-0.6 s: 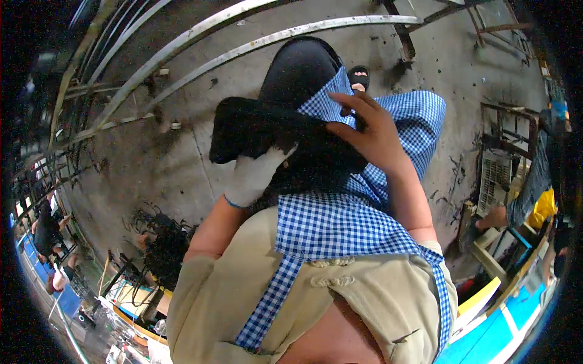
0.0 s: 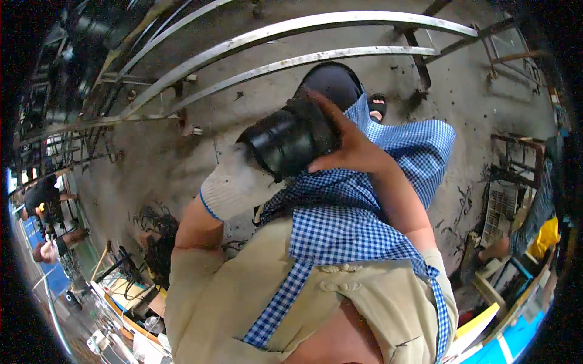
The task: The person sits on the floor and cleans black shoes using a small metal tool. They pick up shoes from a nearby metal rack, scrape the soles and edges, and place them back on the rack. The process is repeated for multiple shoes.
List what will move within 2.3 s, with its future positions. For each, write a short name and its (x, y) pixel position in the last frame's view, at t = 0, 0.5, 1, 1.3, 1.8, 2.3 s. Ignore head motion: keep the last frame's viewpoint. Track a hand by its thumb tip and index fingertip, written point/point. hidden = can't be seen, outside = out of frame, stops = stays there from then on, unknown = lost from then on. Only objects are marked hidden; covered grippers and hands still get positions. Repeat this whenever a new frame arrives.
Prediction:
black ankle boot: (290, 138) (290, 152) (273, 139) (274, 134) (281, 130) (280, 113)
small metal scraping tool: hidden hidden (325, 159) (360, 140) (349, 131) hidden
left hand: (283, 179)/(296, 146) (284, 173)/(286, 142) (299, 170)/(301, 145) (306, 176)/(301, 155) (294, 152)/(300, 129) (311, 182)/(315, 147)
right hand: (310, 174)/(311, 95) (313, 181)/(309, 110) (336, 146)/(320, 134) (341, 134)/(342, 124) (328, 143)/(330, 119) (326, 149)/(325, 117)

